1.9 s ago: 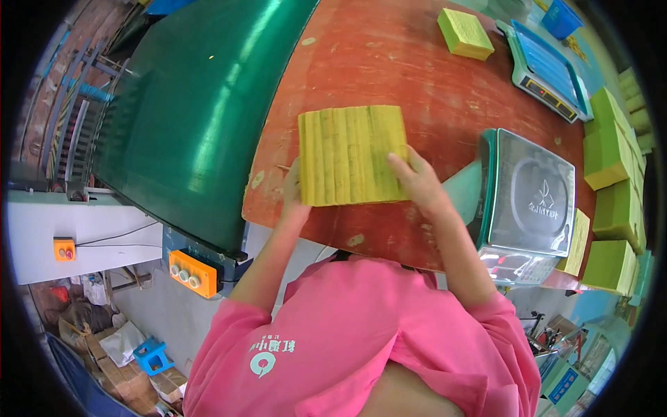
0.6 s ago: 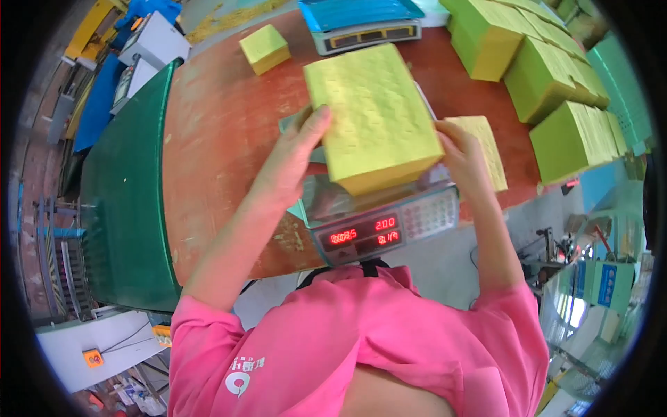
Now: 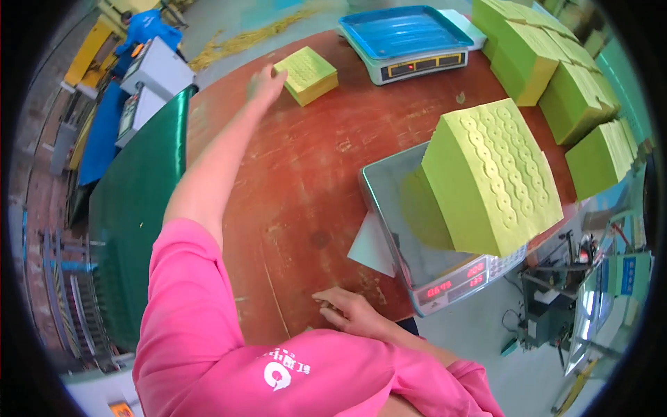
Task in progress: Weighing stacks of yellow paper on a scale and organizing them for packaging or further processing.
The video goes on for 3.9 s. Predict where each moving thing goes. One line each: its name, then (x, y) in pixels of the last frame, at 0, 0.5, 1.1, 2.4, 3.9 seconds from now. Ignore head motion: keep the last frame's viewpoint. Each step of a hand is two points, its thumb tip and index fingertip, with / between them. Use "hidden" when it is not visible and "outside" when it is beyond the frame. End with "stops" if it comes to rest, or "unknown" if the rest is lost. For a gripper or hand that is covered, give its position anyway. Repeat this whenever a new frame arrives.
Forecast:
small stack of yellow paper: (306, 75) (305, 83) (286, 265) (383, 360) (541, 157)
left hand: (290, 71)/(276, 63) (299, 51)/(294, 50) (271, 225)/(262, 209) (341, 366)/(333, 334) (474, 119)/(450, 124)
right hand: (329, 310)/(322, 295) (320, 304)/(319, 289) (329, 305)/(328, 295) (417, 362)/(417, 297) (530, 119)/(509, 132)

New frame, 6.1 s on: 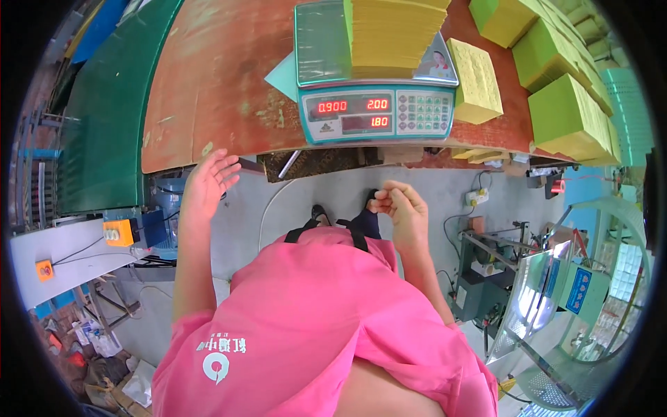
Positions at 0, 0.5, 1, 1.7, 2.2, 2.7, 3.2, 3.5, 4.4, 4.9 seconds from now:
large stack of yellow paper: (394, 36) (394, 36) outside (353, 16) (210, 91) (205, 109) (181, 68) (179, 65) (189, 69) (187, 73)
left hand: (212, 155)/(224, 153) (210, 87)/(238, 91) outside outside (176, 118)/(186, 111) (163, 130)/(178, 130) (143, 107)/(152, 89) (133, 80)/(152, 73) (142, 90)/(161, 84) (156, 100)/(165, 92)
right hand: (396, 190)/(386, 183) (428, 134)/(417, 127) outside (401, 91)/(379, 92) (239, 62)/(259, 65) (250, 62)/(261, 79) (236, 35)/(236, 43) (237, 18)/(234, 30) (247, 32)/(244, 37) (229, 31)/(225, 36)

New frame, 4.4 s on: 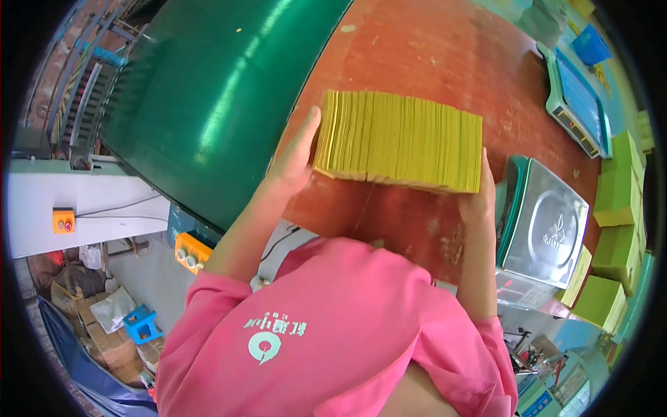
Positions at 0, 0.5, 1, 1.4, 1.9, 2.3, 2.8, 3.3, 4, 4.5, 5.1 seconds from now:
large stack of yellow paper: (399, 141) (400, 152) (394, 153) (403, 154) (398, 157) (418, 128) (413, 108) (394, 119) (565, 309) (585, 269) (591, 293)
left hand: (320, 121)/(339, 117) (335, 149)/(341, 134) (321, 167)/(327, 142) (333, 133)/(352, 122) (319, 128)/(339, 127) (343, 120)/(358, 110) (330, 84)/(347, 80) (348, 145)/(365, 134) (584, 372)/(615, 343) (614, 287)/(621, 276) (606, 305)/(613, 290)
right hand: (483, 153)/(465, 138) (480, 152)/(462, 138) (467, 170)/(453, 157) (469, 166)/(469, 147) (470, 169)/(467, 156) (483, 156)/(483, 141) (484, 133)/(477, 120) (492, 155)/(487, 134) (571, 334)/(579, 318) (578, 293)/(581, 281) (551, 329)/(551, 320)

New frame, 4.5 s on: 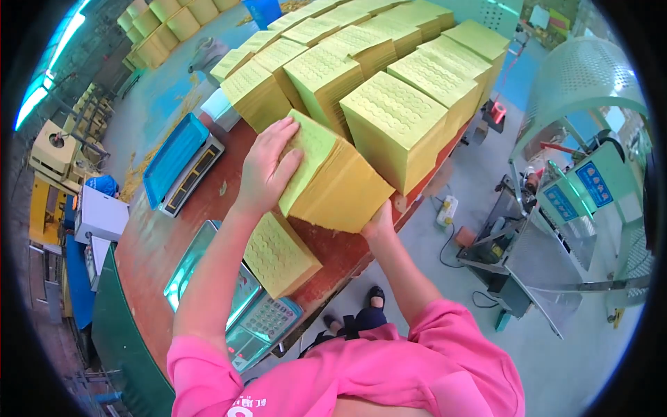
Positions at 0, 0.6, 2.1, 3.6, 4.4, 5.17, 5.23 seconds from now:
large stack of yellow paper: (328, 177) (360, 170) (349, 159) hidden hidden hidden hidden
left hand: (300, 155)/(295, 128) (360, 147)/(344, 125) (176, 321)/(168, 307) (535, 307)/(552, 297) (510, 344)/(507, 333) (608, 273)/(604, 276) (605, 267)/(601, 270)
right hand: (375, 180)/(359, 175) (403, 247)/(392, 242) (266, 258)/(275, 237) (458, 387)/(453, 387) (559, 369)/(556, 368) (609, 284)/(606, 284) (612, 272)/(610, 273)

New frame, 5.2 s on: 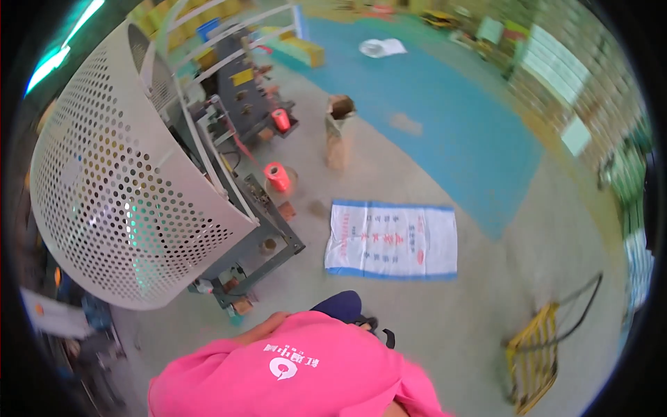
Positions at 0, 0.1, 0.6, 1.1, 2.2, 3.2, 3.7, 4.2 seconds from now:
left hand: (288, 316)/(292, 320) (299, 307)/(301, 310) (363, 203)/(365, 209) (360, 197)/(361, 204) (333, 46)/(334, 51) (259, 26)/(258, 30) (220, 38)/(218, 41) (216, 51)/(217, 54)
right hand: (413, 359)/(412, 358) (434, 343)/(433, 342) (449, 222)/(446, 223) (457, 161)/(455, 164) (383, 55)/(383, 57) (284, 37)/(285, 38) (245, 53)/(246, 55) (207, 72)/(208, 72)

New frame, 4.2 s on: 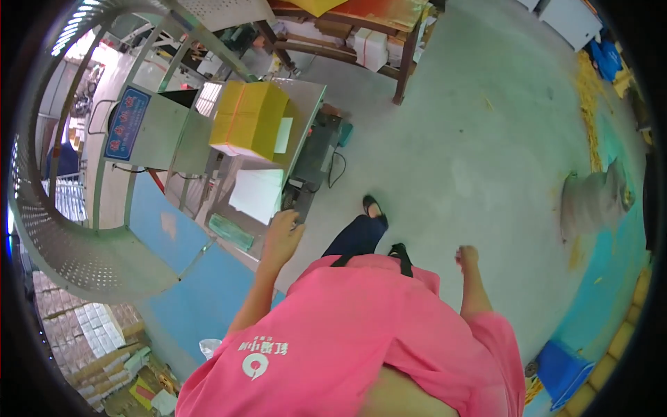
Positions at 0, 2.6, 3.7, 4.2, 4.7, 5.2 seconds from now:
left hand: (301, 227)/(294, 216) (292, 354)/(283, 353) (154, 334)/(152, 332) (126, 283)/(126, 281) (98, 234)/(97, 231) (94, 185)/(96, 183)
right hand: (456, 248)/(455, 252) (305, 273)/(302, 274) (212, 267)/(214, 266) (192, 251)/(194, 250) (146, 218)/(148, 219) (129, 175)/(131, 176)

